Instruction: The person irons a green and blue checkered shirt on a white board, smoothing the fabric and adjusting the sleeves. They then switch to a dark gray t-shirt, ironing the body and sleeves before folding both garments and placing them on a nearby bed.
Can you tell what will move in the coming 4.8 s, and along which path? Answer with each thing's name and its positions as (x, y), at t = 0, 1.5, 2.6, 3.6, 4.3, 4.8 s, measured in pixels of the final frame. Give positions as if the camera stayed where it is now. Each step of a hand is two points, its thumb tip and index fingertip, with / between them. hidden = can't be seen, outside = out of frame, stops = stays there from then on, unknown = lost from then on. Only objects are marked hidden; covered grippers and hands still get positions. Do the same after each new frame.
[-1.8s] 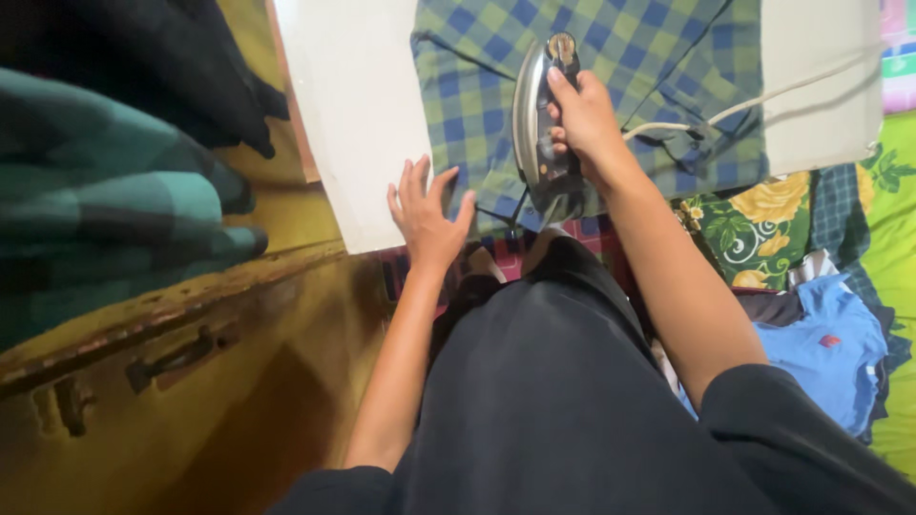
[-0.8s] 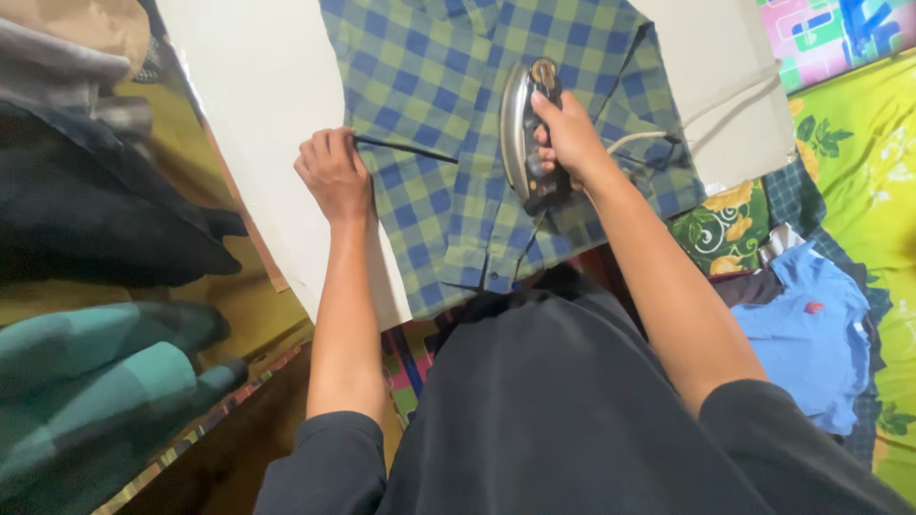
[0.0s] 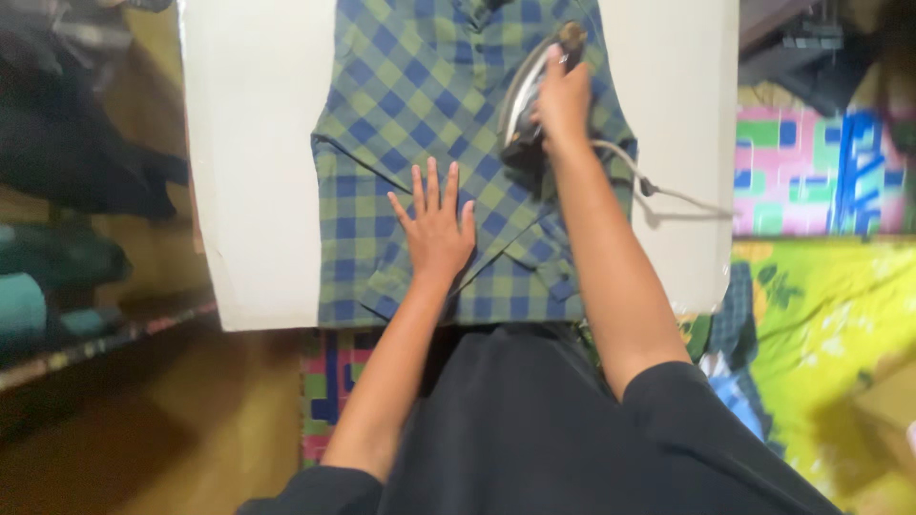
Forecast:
metal clothes iron: (538, 97) (582, 69) (514, 140) (393, 251) (405, 215) (493, 145)
left hand: (472, 205)/(451, 161) (472, 202)/(450, 158) (403, 302)/(361, 253) (333, 301)/(328, 286) (354, 303)/(352, 289) (424, 191)/(415, 177)
right hand: (551, 51)/(551, 71) (575, 17)/(581, 30) (529, 90)/(532, 102) (424, 204)/(435, 214) (430, 166)/(440, 175) (510, 121)/(518, 134)

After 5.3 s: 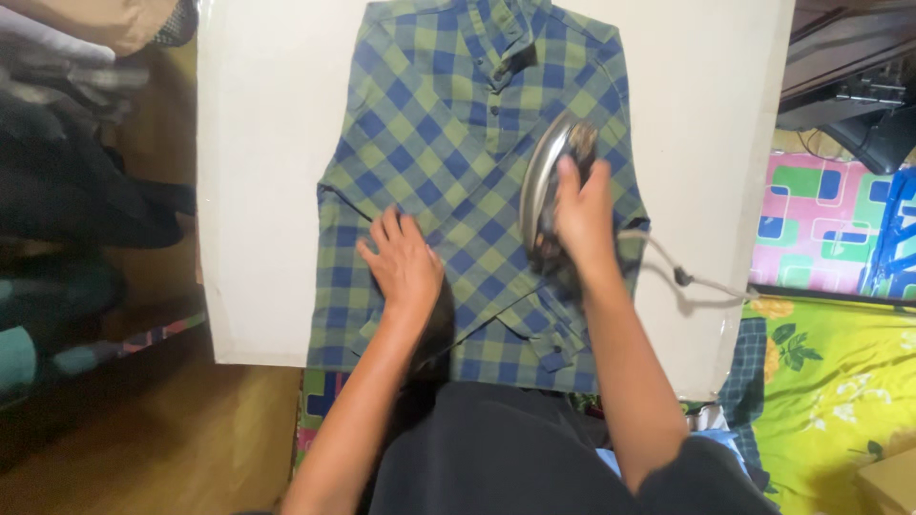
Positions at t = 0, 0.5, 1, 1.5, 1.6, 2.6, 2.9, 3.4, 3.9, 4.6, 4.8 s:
metal clothes iron: (552, 193) (587, 182) (542, 228) (477, 305) (514, 277) (762, 91) (762, 91) (762, 91) (762, 91) hidden hidden
green and blue checkered shirt: (479, 200) (479, 200) (479, 200) (479, 200) (479, 200) (503, 227) (492, 272) (477, 382) outside outside outside
left hand: (429, 250)/(412, 222) (491, 196)/(454, 153) (434, 213)/(429, 175) (387, 216)/(376, 192) (389, 209)/(375, 189) (463, 140)/(455, 133) (500, 290)/(514, 274) (424, 456)/(447, 463) outside outside outside
right hand: (561, 163)/(570, 171) (596, 151)/(612, 152) (539, 202)/(550, 210) (506, 318)/(510, 290) (552, 309)/(553, 279) (700, 181)/(744, 165) (560, 176)/(572, 105) (494, 492)/(496, 466) outside outside outside

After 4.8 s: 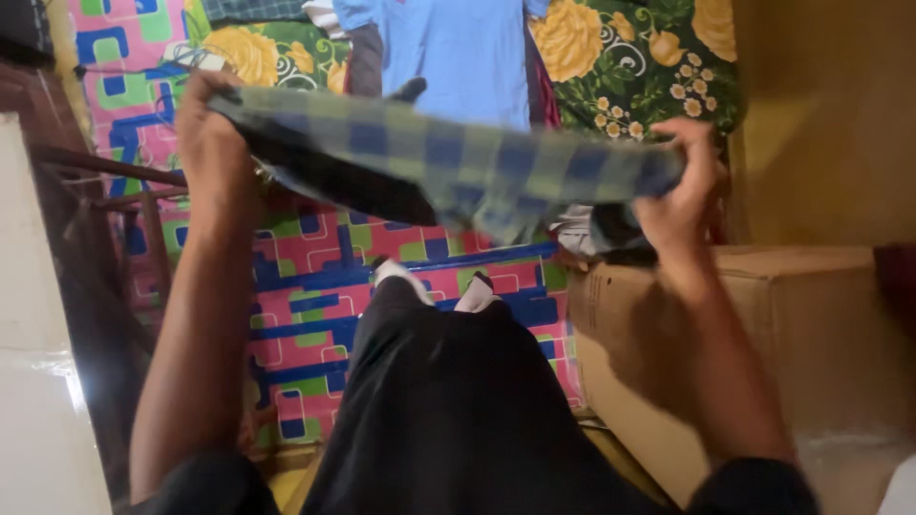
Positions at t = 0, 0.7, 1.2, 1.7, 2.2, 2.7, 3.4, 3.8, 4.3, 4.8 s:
green and blue checkered shirt: (451, 160) (473, 60) (469, 21) (448, 42) (445, 65) (446, 38) (452, 30) (451, 34) (452, 55) (431, 21)
left hand: (235, 105)/(238, 94) (254, 51)/(254, 41) outside (397, 40)/(367, 28) (377, 109)/(370, 114) (406, 53)/(385, 31) outside outside (312, 74)/(277, 54) (216, 18)/(215, 7)
right hand: (633, 170)/(662, 137) (697, 86)/(697, 72) outside (523, 29)/(538, 22) (525, 119)/(533, 120) (567, 76)/(586, 72) (600, 46)/(616, 40) (558, 48)/(578, 27) (434, 112)/(438, 85) (430, 124)/(443, 97)

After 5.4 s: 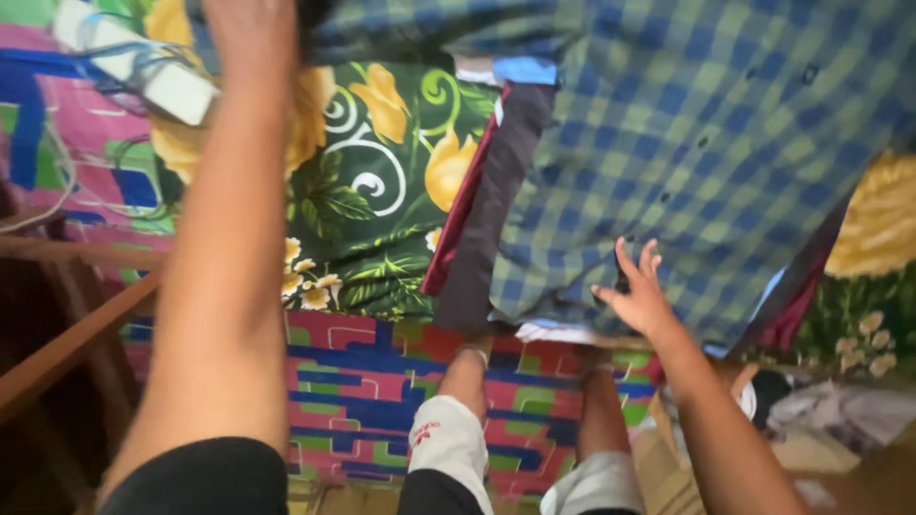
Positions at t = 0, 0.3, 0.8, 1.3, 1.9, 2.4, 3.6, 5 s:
green and blue checkered shirt: (687, 150) (693, 144) (681, 168) (651, 195) (648, 211) (698, 170) stops
dark gray t-shirt: (770, 393) (770, 393) (770, 393) (770, 393) (770, 393) (770, 393) (770, 393) outside
left hand: (272, 24)/outside outside (513, 264)/(493, 240) (500, 263)/(484, 260) (484, 304)/(475, 306) (543, 337)/(558, 292) (795, 434)/(787, 408) outside
right hand: (593, 292)/(621, 239) (593, 289)/(622, 235) (740, 306)/(785, 301) (744, 309)/(751, 311) (743, 357)/(753, 354) (689, 362)/(712, 318) (745, 410)/(728, 413) outside

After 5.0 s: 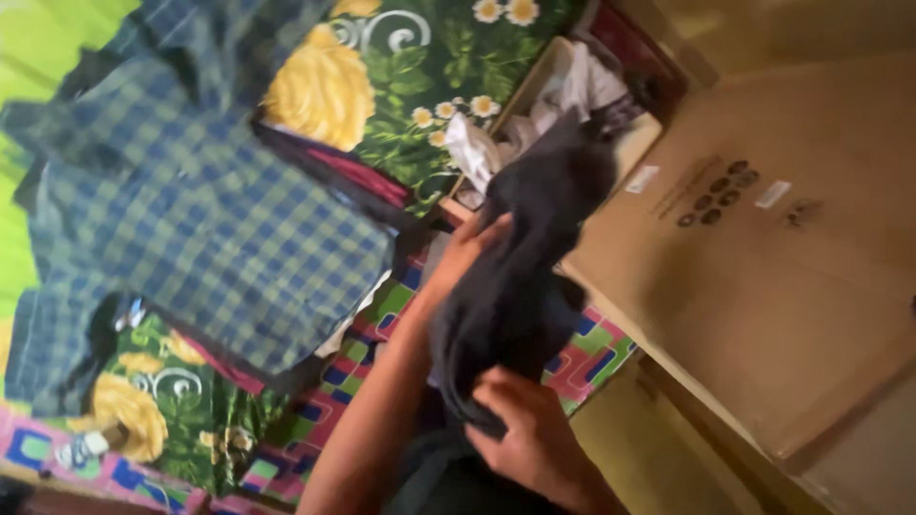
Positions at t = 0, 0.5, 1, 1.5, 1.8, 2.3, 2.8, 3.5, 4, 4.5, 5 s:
dark gray t-shirt: (522, 272) outside outside outside outside outside outside outside outside outside outside
left hand: (508, 218)/(514, 206) outside outside outside outside outside outside outside outside outside outside
right hand: (470, 425)/(476, 400) (348, 485)/(338, 483) outside outside outside outside outside outside outside outside outside

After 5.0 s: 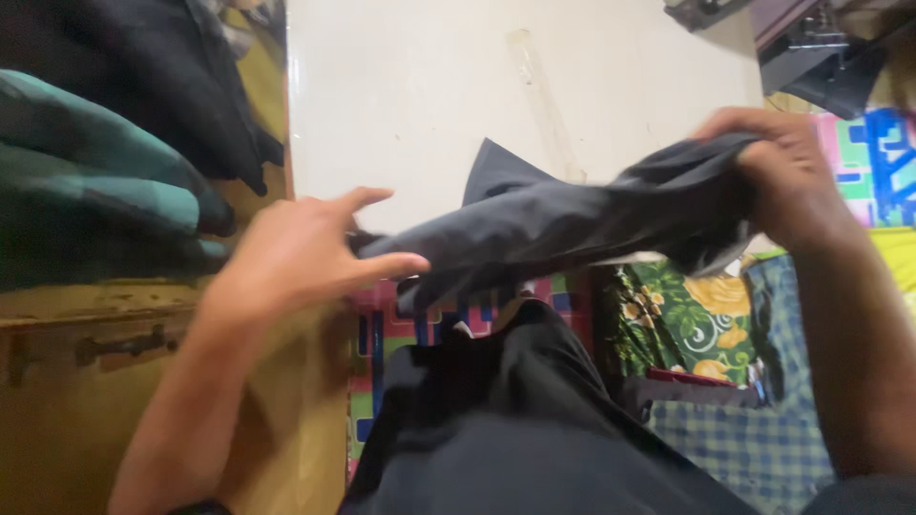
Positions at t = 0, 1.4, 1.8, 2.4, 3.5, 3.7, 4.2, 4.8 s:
metal clothes iron: (704, 11) (704, 11) (704, 11) (704, 11) (704, 11) (704, 11) outside outside
dark gray t-shirt: (551, 229) (583, 243) (520, 59) (499, 116) (492, 108) (492, 108) (495, 91) (487, 101)
left hand: (415, 274)/(386, 178) (343, 164)/(330, 168) outside (407, 0)/outside (360, 53)/(343, 26) (369, 88)/(362, 63) (651, 85)/(656, 58) (732, 28)/(736, 17)
right hand: (731, 159)/(691, 161) (829, 185)/(809, 141) outside outside (536, 156)/(559, 122) (620, 159)/(639, 131) outside (705, 4)/outside

